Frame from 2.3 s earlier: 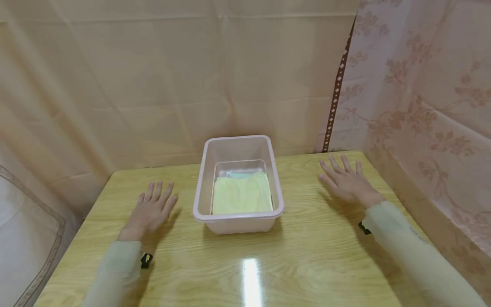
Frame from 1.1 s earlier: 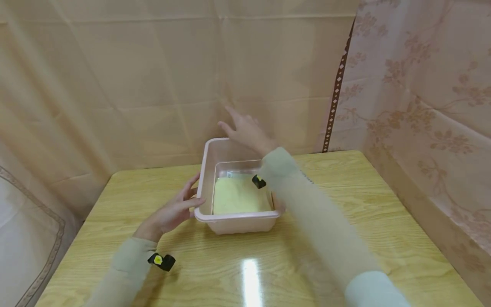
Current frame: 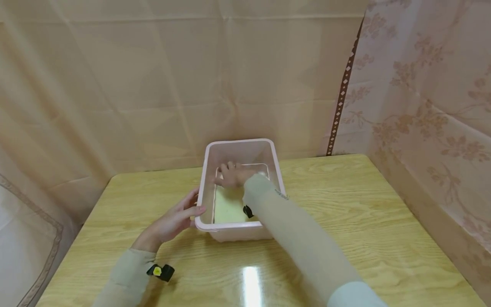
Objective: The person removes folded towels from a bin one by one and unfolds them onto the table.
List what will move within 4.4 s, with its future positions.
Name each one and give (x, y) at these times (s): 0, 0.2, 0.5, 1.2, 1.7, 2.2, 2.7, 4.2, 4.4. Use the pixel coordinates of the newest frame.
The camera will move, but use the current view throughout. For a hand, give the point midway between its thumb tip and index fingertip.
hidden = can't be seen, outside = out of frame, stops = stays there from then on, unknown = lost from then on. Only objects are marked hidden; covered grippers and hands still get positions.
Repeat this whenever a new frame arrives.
yellow towel: (236, 203) (236, 203) (236, 203) (237, 201) (237, 201) (237, 198) (237, 193) (251, 149) (259, 143)
right hand: (217, 176) (217, 182) (222, 184) (221, 187) (222, 188) (214, 175) (214, 169) (220, 126) (228, 114)

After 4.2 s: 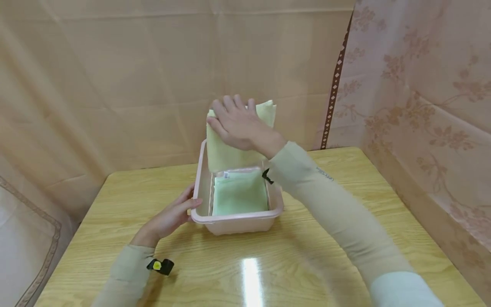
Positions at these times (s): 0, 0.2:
right hand: (213, 120) (221, 109)

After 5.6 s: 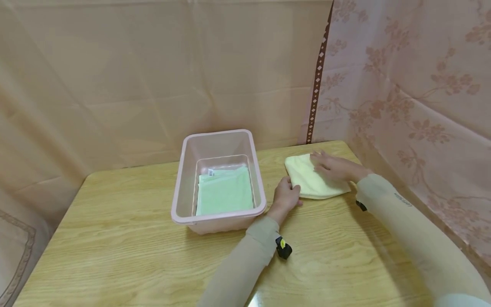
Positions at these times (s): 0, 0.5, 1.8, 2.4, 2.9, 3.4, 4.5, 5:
left hand: (297, 181) (304, 184) (314, 192) (321, 189) (334, 186) (335, 183) (331, 177) (307, 166)
right hand: (313, 161) (311, 166) (322, 166) (343, 174) (346, 184) (344, 179) (335, 183) (339, 184)

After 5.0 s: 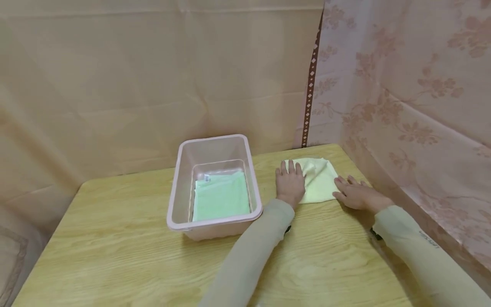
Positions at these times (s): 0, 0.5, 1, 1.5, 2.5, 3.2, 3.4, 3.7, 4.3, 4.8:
yellow towel: (312, 180) (315, 181) (318, 180) (316, 181) (305, 180) stops
left hand: (302, 168) (296, 169) (317, 182) (306, 178) (286, 188) (313, 187) stops
right hand: (334, 186) (335, 181) (323, 178) (323, 176) (330, 174) (320, 164) (316, 162) (318, 160) (318, 163) (320, 165)

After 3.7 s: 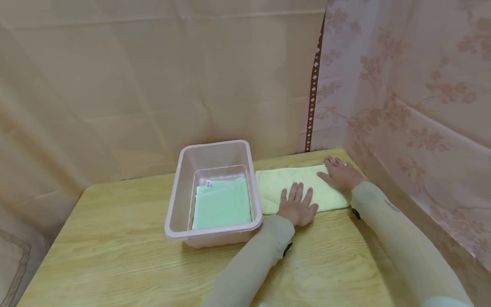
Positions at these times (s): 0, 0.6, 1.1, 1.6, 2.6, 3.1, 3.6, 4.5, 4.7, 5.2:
yellow towel: (304, 187) (305, 186) (306, 186) (306, 186) (309, 181) (308, 183) (311, 187) (317, 200) stops
left hand: (315, 195) (316, 195) (315, 194) (315, 193) (312, 183) (310, 183) (311, 205) (308, 246) (305, 250) (310, 229)
right hand: (322, 165) (322, 168) (324, 170) (326, 170) (329, 175) (335, 187) (349, 207) (357, 231) (357, 233) (350, 211)

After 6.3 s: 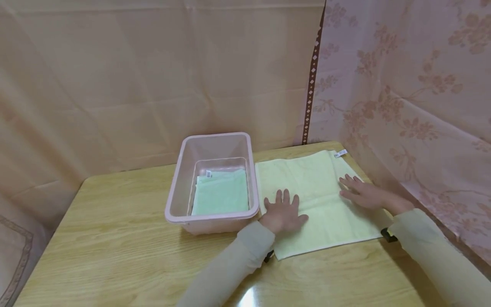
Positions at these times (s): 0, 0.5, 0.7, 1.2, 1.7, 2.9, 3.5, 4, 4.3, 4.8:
yellow towel: (316, 199) (314, 195) (312, 193) (312, 190) (309, 187) stops
left hand: (303, 205) (302, 201) (303, 198) (303, 194) (302, 188) unknown
right hand: (341, 186) (337, 183) (337, 181) (335, 169) (328, 163) (323, 156) (321, 154) (309, 165) unknown

